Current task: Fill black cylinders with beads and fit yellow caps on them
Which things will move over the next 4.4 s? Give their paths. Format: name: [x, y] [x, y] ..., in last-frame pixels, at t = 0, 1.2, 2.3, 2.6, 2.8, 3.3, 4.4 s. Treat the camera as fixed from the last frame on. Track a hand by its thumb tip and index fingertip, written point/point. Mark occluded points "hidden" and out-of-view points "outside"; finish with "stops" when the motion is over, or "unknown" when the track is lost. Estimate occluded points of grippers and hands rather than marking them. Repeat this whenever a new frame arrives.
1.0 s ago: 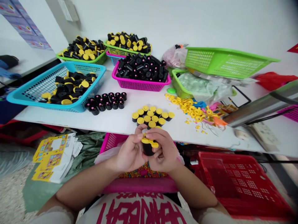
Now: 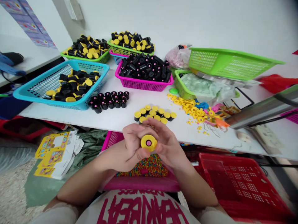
black cylinder: [149, 144] [149, 140] [136, 127] [139, 124] stops
yellow cap: [149, 142] [148, 132] [136, 123] [138, 121] stops
yellow cap: hidden hidden hidden [207, 111] [210, 108] [198, 113] [149, 130]
left hand: [150, 151]/[150, 136] [149, 127]/[153, 133] [136, 122]/[129, 113] [135, 118]/[130, 110] [122, 105]/[117, 99] [128, 105]/[123, 100] [147, 119]/[148, 118]
right hand: [157, 151]/[149, 126] [150, 145]/[147, 130] [196, 114]/[197, 111] [202, 108]/[202, 109] [211, 108]/[209, 104] [202, 110]/[194, 106] [143, 144]/[147, 126]

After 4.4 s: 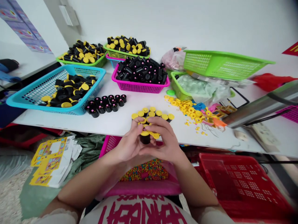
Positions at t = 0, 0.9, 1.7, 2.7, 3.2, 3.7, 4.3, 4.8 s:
black cylinder: [145, 139] [146, 142] [127, 128] [132, 126] stops
yellow cap: [146, 133] [146, 140] [127, 124] [132, 122] stops
black cylinder: hidden hidden hidden hidden [142, 116] [145, 130] [145, 143] [151, 142]
yellow cap: hidden hidden hidden [175, 108] [156, 111] [147, 128] [147, 136] [151, 140]
left hand: [143, 122]/[145, 121] [142, 146]/[147, 132] [131, 127]/[124, 111] [124, 104]/[119, 100] [148, 121]/[141, 111] [142, 131]/[143, 128] [144, 131]/[142, 125] [148, 144]/[153, 134]
right hand: [140, 148]/[144, 130] [150, 144]/[146, 123] [186, 109]/[185, 106] [183, 105]/[180, 106] [171, 117]/[167, 113] [157, 148]/[159, 145] [152, 142]/[147, 135] [159, 150]/[157, 135]

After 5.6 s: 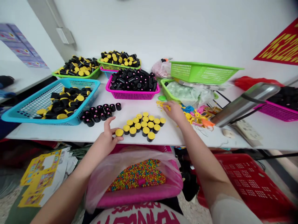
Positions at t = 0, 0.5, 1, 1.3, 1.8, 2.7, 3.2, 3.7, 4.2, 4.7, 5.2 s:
black cylinder: [119, 136] [124, 131] stops
yellow cap: [119, 132] [125, 127] stops
black cylinder: [118, 106] [119, 105] [120, 104] [141, 118] [138, 133] [135, 145] [136, 144] [137, 147] [122, 136] [126, 134] [126, 134]
yellow cap: hidden hidden [175, 101] [162, 112] [144, 131] [135, 139] [136, 138] [138, 145] [121, 133] [126, 130] [126, 130]
left hand: [122, 136]/[115, 120] [125, 116]/[122, 103] [122, 105]/[121, 103] [147, 122]/[147, 109] [145, 139]/[143, 132] [134, 130]/[136, 129] [132, 134]/[133, 128] unknown
right hand: [164, 107]/[162, 106] [168, 106]/[168, 103] [177, 104]/[172, 99] [159, 113]/[153, 109] [153, 132]/[141, 124] [143, 145]/[134, 136] [137, 153]/[134, 137] [135, 151]/[133, 132] [165, 109]/[166, 108] [165, 109]/[165, 107] [166, 104]/[167, 102]

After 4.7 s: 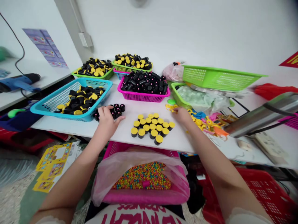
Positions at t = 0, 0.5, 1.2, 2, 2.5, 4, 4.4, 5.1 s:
black cylinder: hidden hidden [147, 133] [149, 148] [141, 146] hidden [134, 133] [134, 133]
yellow cap: [173, 109] [174, 107] [151, 134] [151, 143] [141, 144] hidden [134, 130] [134, 130]
black cylinder: hidden hidden hidden hidden hidden [147, 135] [148, 138] [148, 151]
yellow cap: hidden hidden hidden hidden hidden [154, 133] [151, 136] [147, 144]
left hand: [125, 118]/[115, 108] [124, 116]/[119, 111] [149, 135]/[148, 131] [146, 141]/[147, 132] [142, 148]/[142, 141] [157, 142]/[148, 132] [151, 143]/[150, 135] [147, 134]/[156, 132]
right hand: [174, 113]/[174, 111] [177, 108]/[178, 107] [158, 148]/[156, 144] [154, 156]/[152, 144] [145, 149]/[142, 132] [158, 125]/[159, 127] [154, 130]/[157, 135] [148, 152]/[148, 139]

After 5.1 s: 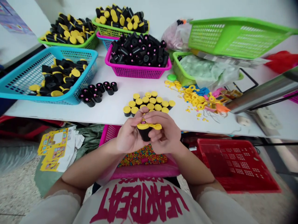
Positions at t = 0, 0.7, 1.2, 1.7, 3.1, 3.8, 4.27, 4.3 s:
black cylinder: [145, 133] [142, 142] [139, 155] [113, 119] [122, 108] stops
yellow cap: [144, 126] [146, 144] [138, 154] [112, 115] [121, 104] stops
black cylinder: hidden hidden hidden hidden hidden [121, 108] [135, 118] [136, 119]
left hand: [144, 114]/[155, 112] [144, 145]/[150, 132] [137, 153]/[146, 140] [121, 119]/[107, 103] [117, 91]/[109, 90] [127, 116]/[122, 87] [142, 127]/[144, 111] [143, 128]/[145, 112]
right hand: [146, 135]/[145, 121] [142, 139]/[132, 123] [142, 153]/[130, 136] [141, 152]/[140, 153] [174, 126]/[171, 126] [197, 103]/[195, 102] unknown

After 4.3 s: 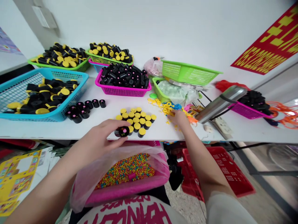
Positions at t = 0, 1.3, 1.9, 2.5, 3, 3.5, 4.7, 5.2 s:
black cylinder: [122, 131] [128, 139] [132, 138] [105, 132] [109, 123] stops
yellow cap: hidden [130, 134] [131, 136] [104, 129] [108, 120] stops
black cylinder: hidden hidden hidden hidden hidden hidden [129, 132] [123, 139]
yellow cap: hidden hidden hidden hidden hidden hidden [132, 127] [124, 133]

